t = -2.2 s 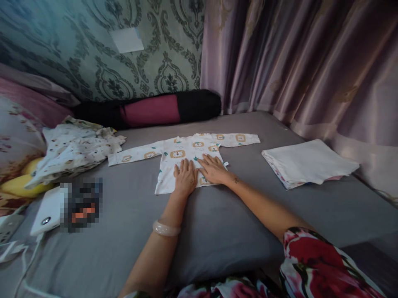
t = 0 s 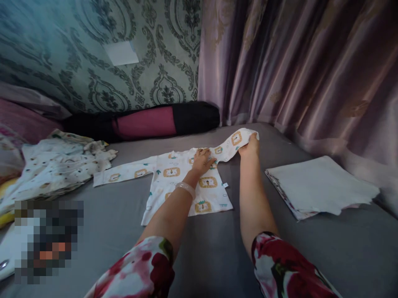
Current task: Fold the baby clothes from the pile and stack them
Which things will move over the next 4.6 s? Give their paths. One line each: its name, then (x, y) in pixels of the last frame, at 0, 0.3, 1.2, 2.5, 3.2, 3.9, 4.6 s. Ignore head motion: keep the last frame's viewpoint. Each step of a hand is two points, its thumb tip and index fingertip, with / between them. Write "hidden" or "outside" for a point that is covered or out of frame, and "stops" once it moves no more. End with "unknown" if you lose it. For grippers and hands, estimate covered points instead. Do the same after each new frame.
left hand: (215, 159)/(212, 153) (218, 161)/(212, 151) (207, 159)/(203, 151) unknown
right hand: (253, 125)/(243, 127) (246, 120)/(237, 120) (225, 124)/(216, 122) (171, 160)/(167, 159) (185, 157)/(190, 149) (192, 154)/(202, 148) (187, 155)/(191, 147)

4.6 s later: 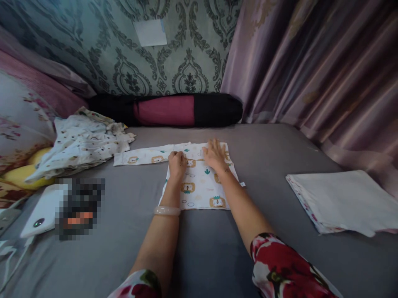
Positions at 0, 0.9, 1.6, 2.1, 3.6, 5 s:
left hand: (182, 156)/(185, 153) (181, 159)/(182, 151) (184, 158)/(187, 159) (184, 158)/(187, 158) (141, 162)/(135, 157) (127, 152)/(133, 149)
right hand: (205, 148)/(210, 141) (185, 158)/(185, 151) (211, 176)/(214, 164) (224, 173)/(227, 168) (171, 149)/(175, 144) (153, 152)/(148, 153)

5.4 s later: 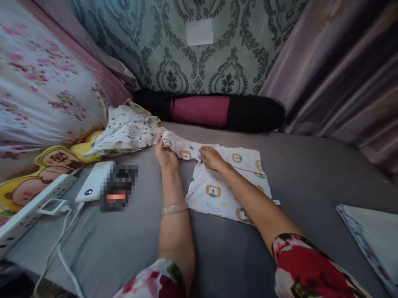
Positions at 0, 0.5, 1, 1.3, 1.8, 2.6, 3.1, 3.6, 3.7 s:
left hand: (162, 141)/(160, 136) (190, 128)/(183, 119) (216, 138)/(213, 126) (230, 155)/(236, 143) (236, 167)/(243, 160) (201, 157)/(199, 152) (198, 160)/(199, 154) (199, 161)/(197, 153) (201, 155)/(199, 155)

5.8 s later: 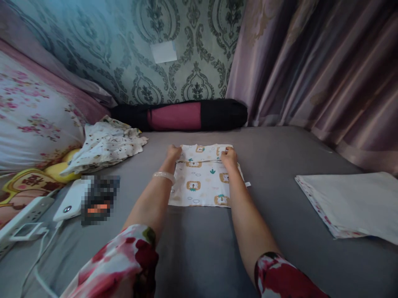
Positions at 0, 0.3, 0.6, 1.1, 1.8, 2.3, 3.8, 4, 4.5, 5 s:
left hand: (181, 148)/(180, 150) (180, 146)/(180, 148) (180, 150)/(180, 149) (192, 148)/(189, 146) (199, 152)/(194, 148) (197, 153)/(192, 148) (200, 153)/(195, 145) (201, 156)/(200, 149) (200, 152)/(197, 148) (181, 165)/(174, 162)
right hand: (224, 152)/(224, 148) (224, 151)/(224, 147) (225, 153)/(225, 148) (224, 152)/(224, 146) (209, 155)/(210, 149) (215, 154)/(219, 149) (219, 152)/(220, 143) (219, 153)/(218, 147) (219, 151)/(218, 146) (245, 168)/(241, 164)

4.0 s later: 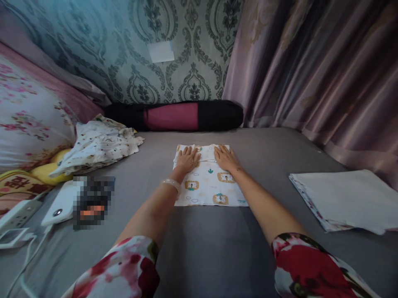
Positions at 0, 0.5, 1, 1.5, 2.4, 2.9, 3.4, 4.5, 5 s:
white lion-print baby shirt: (206, 175) (206, 174) (206, 173) (205, 174) (205, 167) (207, 163) (206, 158) stops
left hand: (199, 155)/(197, 148) (198, 152)/(194, 148) (178, 164)/(172, 161) (178, 189)/(172, 177) (177, 191)/(178, 174) (178, 167)/(179, 168) (178, 149)/(180, 153) (180, 148)/(177, 151) (197, 151)/(193, 146)
right hand: (216, 152)/(215, 147) (216, 150)/(215, 146) (242, 167)/(238, 163) (244, 190)/(240, 179) (244, 177)/(241, 178) (240, 163)/(237, 164) (236, 150)/(235, 150) (231, 146)/(234, 150) (218, 147)/(218, 145)

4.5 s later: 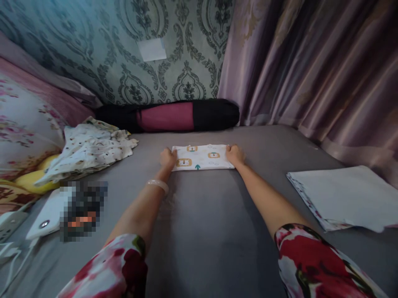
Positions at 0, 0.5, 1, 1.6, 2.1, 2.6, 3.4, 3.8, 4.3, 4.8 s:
left hand: (175, 150)/(173, 153) (193, 152)/(189, 147) (197, 155)/(196, 148) (192, 154)/(187, 148) (186, 155)/(181, 150) (186, 155)/(179, 150) (188, 152)/(181, 149) (189, 154)/(183, 148) (191, 153)/(185, 147) (196, 156)/(191, 149)
right hand: (228, 146)/(231, 150) (214, 148)/(215, 146) (199, 156)/(197, 149) (204, 155)/(207, 147) (215, 154)/(220, 148) (218, 153)/(222, 147) (215, 151)/(217, 145) (213, 153)/(217, 148) (212, 152)/(214, 146) unknown

